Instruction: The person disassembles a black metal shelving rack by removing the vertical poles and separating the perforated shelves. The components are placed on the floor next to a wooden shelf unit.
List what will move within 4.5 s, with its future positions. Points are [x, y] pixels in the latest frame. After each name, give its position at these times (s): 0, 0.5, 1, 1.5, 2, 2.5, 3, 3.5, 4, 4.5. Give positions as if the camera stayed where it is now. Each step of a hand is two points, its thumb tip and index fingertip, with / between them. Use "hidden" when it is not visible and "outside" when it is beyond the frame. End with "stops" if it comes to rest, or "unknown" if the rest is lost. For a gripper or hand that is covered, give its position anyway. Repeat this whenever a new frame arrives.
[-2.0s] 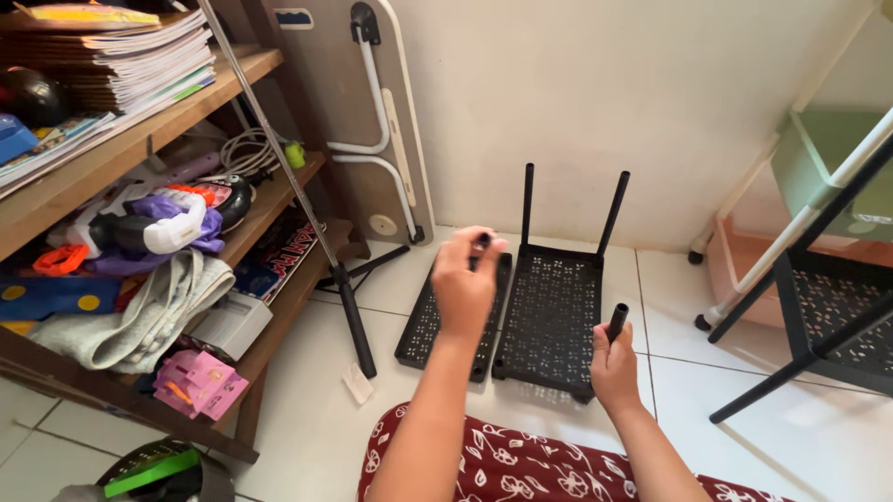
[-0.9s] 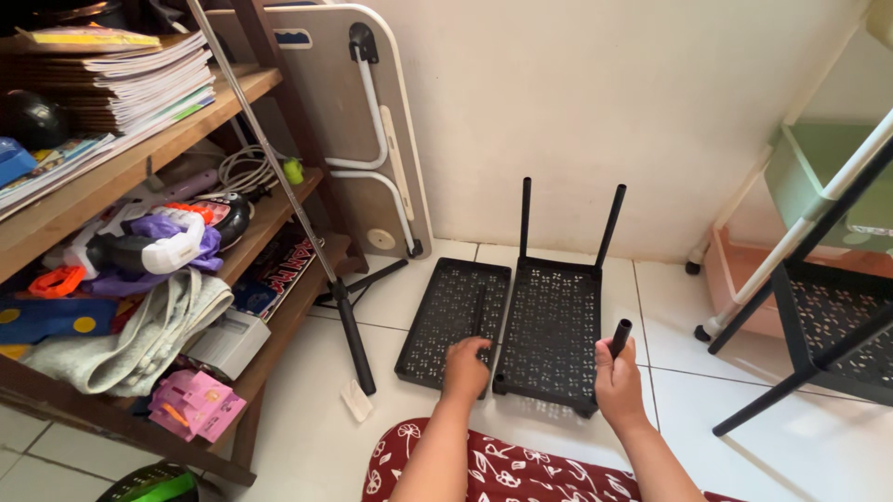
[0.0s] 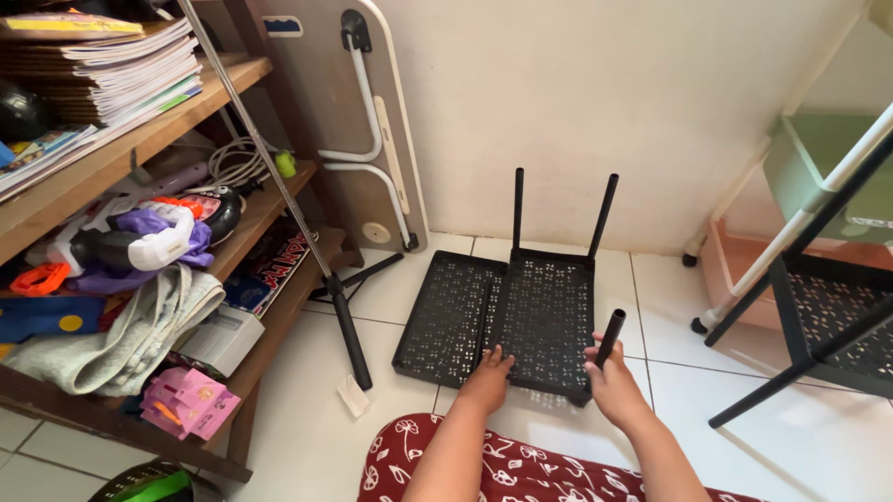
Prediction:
black tube pole: [606, 346] [603, 346] [605, 348] [608, 349] [605, 348] [605, 346] [639, 355] [584, 341] [469, 328] [477, 320]
left hand: [498, 379]/[518, 359] [505, 379]/[529, 368] [505, 380]/[530, 368] [507, 380]/[528, 370] [505, 379]/[529, 369] [505, 378]/[528, 368] [508, 378]/[526, 368] [552, 373]/[547, 364] [456, 356]/[443, 337] [483, 359]/[484, 344]
right hand: [588, 362]/[595, 336] [585, 358]/[601, 354] [588, 365]/[596, 353] [591, 368]/[595, 348] [583, 365]/[604, 367] [586, 374]/[595, 362] [587, 352]/[611, 360] [553, 367]/[565, 353] [567, 398]/[572, 370] [569, 398]/[577, 372]

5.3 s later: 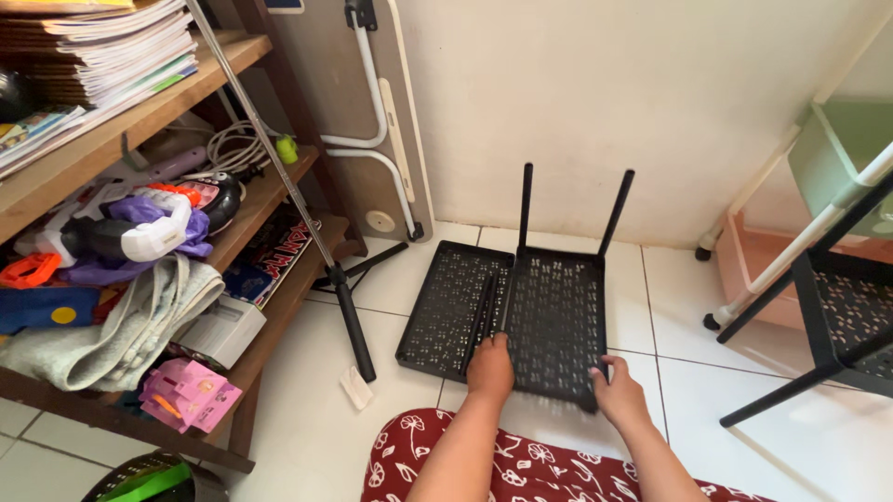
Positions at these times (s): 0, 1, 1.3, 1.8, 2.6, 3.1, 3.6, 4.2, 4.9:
black tube pole: [526, 206] [526, 206] [526, 206] [553, 191] [560, 168] [562, 168] [556, 169] stops
black perforated shelf tray: [557, 325] [557, 366] [560, 359] stops
left hand: [503, 352]/[503, 338] [520, 305]/[502, 280] [529, 280]/[502, 250] [520, 275]/[517, 262] [532, 244]/[527, 238] [538, 243]/[533, 238] [544, 244]/[532, 241] [543, 241]/[544, 233] [543, 240]/[534, 231]
right hand: [593, 370]/[607, 360] [578, 367]/[609, 329] [555, 398]/[600, 333] [554, 403]/[607, 343] [554, 407]/[608, 347] [553, 407]/[613, 348] stops

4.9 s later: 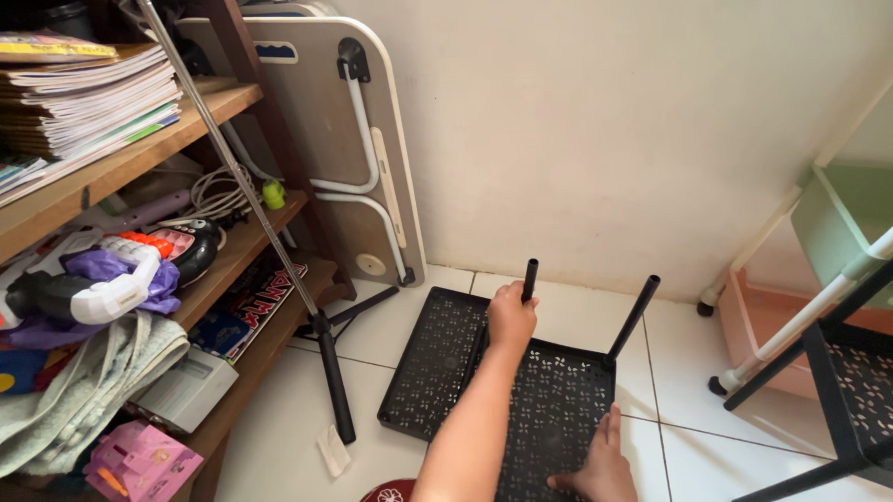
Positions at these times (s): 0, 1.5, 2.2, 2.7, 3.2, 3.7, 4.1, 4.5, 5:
black tube pole: [527, 291] [521, 290] [528, 288] [538, 295] [517, 278] [463, 374] [473, 375] [455, 375] [460, 377]
left hand: [537, 298]/[528, 288] [533, 275]/[516, 268] [540, 281]/[523, 263] [545, 292]/[539, 272] [531, 264]/[512, 256] [460, 398]/[458, 384] [458, 422]/[469, 403] [456, 427]/[454, 401] [456, 439]/[451, 417]
right hand: [551, 486]/[618, 416] [553, 488]/[614, 414] [555, 490]/[621, 416] [555, 491]/[622, 416] [557, 492]/[618, 420] [565, 475]/[600, 419] [568, 475]/[599, 421] stops

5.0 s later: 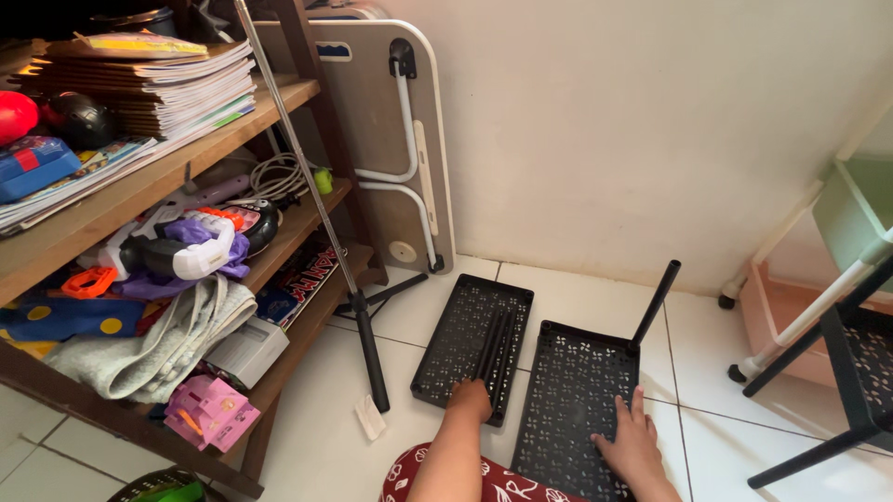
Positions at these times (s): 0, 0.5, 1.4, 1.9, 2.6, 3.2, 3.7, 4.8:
left hand: [483, 407]/[478, 388] [496, 408]/[485, 379] [495, 416]/[495, 391] [491, 398]/[499, 388] [509, 406]/[496, 387] stops
right hand: [593, 440]/[619, 394] [593, 439]/[617, 398] [592, 437]/[614, 398] [592, 437]/[615, 397] [593, 437]/[617, 397] [592, 436]/[615, 396] [593, 437]/[616, 397] [602, 404]/[626, 369]

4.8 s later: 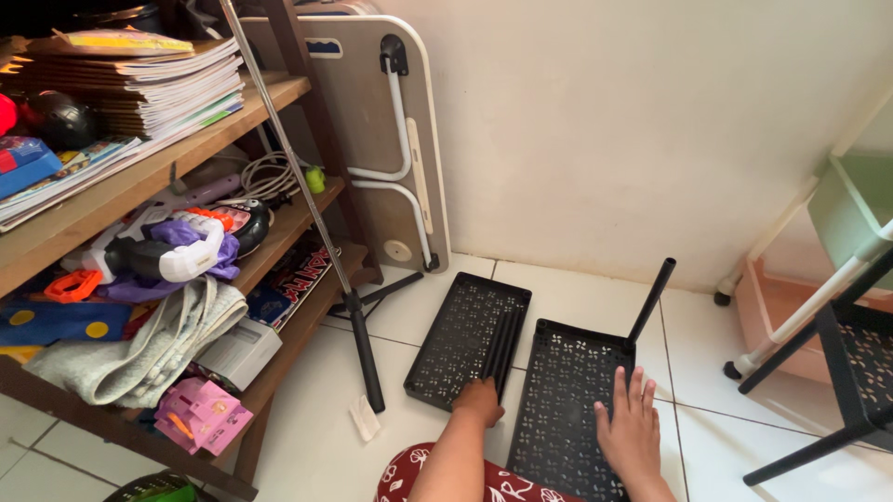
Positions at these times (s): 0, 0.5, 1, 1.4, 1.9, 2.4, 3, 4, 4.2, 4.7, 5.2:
black perforated shelf tray: [572, 409] [572, 409] [572, 409] [572, 409] [572, 409] [572, 409] [572, 409] [572, 409] [572, 409] [572, 409] [566, 380]
left hand: [501, 412]/[488, 381] [528, 385]/[529, 360] [536, 391]/[529, 360] [534, 392]/[529, 359] [532, 391]/[527, 359] [531, 390]/[527, 359] [531, 390]/[527, 358] [536, 384]/[529, 353] [553, 373]/[545, 341] [611, 338]/[598, 306] [656, 326]/[647, 303]
right hand: [598, 403]/[622, 368] [600, 413]/[615, 377] [603, 419]/[617, 384] [603, 418]/[617, 384] [600, 414]/[614, 383] [600, 414]/[613, 384] [600, 415]/[613, 385] [599, 413]/[613, 383] [599, 408]/[614, 376] [625, 367]/[645, 332] [627, 382]/[645, 350]

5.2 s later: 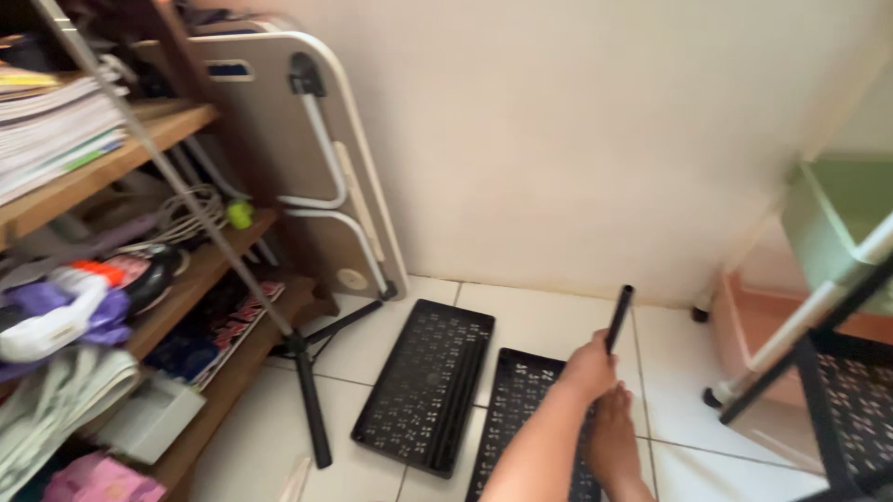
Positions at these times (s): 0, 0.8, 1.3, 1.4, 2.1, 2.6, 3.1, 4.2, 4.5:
black tube pole: [614, 329] [621, 338] [525, 260] [480, 303] [433, 380] [429, 383] [431, 382] [438, 378] [438, 378]
black perforated shelf tray: [522, 418] [553, 446] [539, 464] [541, 463] [533, 444] [533, 444] [533, 444] [543, 443] [546, 443]
black perforated shelf tray: [426, 385] [426, 385] [426, 385] [426, 385] [426, 385] [426, 385] [426, 385] [432, 369] [434, 360]
left hand: [614, 356]/[605, 328] [625, 353]/[624, 341] [522, 290]/[513, 293] [485, 339]/[467, 320] [435, 418]/[437, 399] [427, 416]/[438, 401] [427, 409]/[437, 401] [379, 403]/[380, 404] [379, 393]/[377, 391]
right hand: [590, 417]/[607, 380] [608, 434]/[615, 390] [583, 433]/[609, 399] [582, 437]/[612, 400] [565, 471]/[589, 420] [561, 470]/[581, 421] [560, 471]/[580, 422] [593, 483]/[603, 428] [606, 478]/[615, 422]

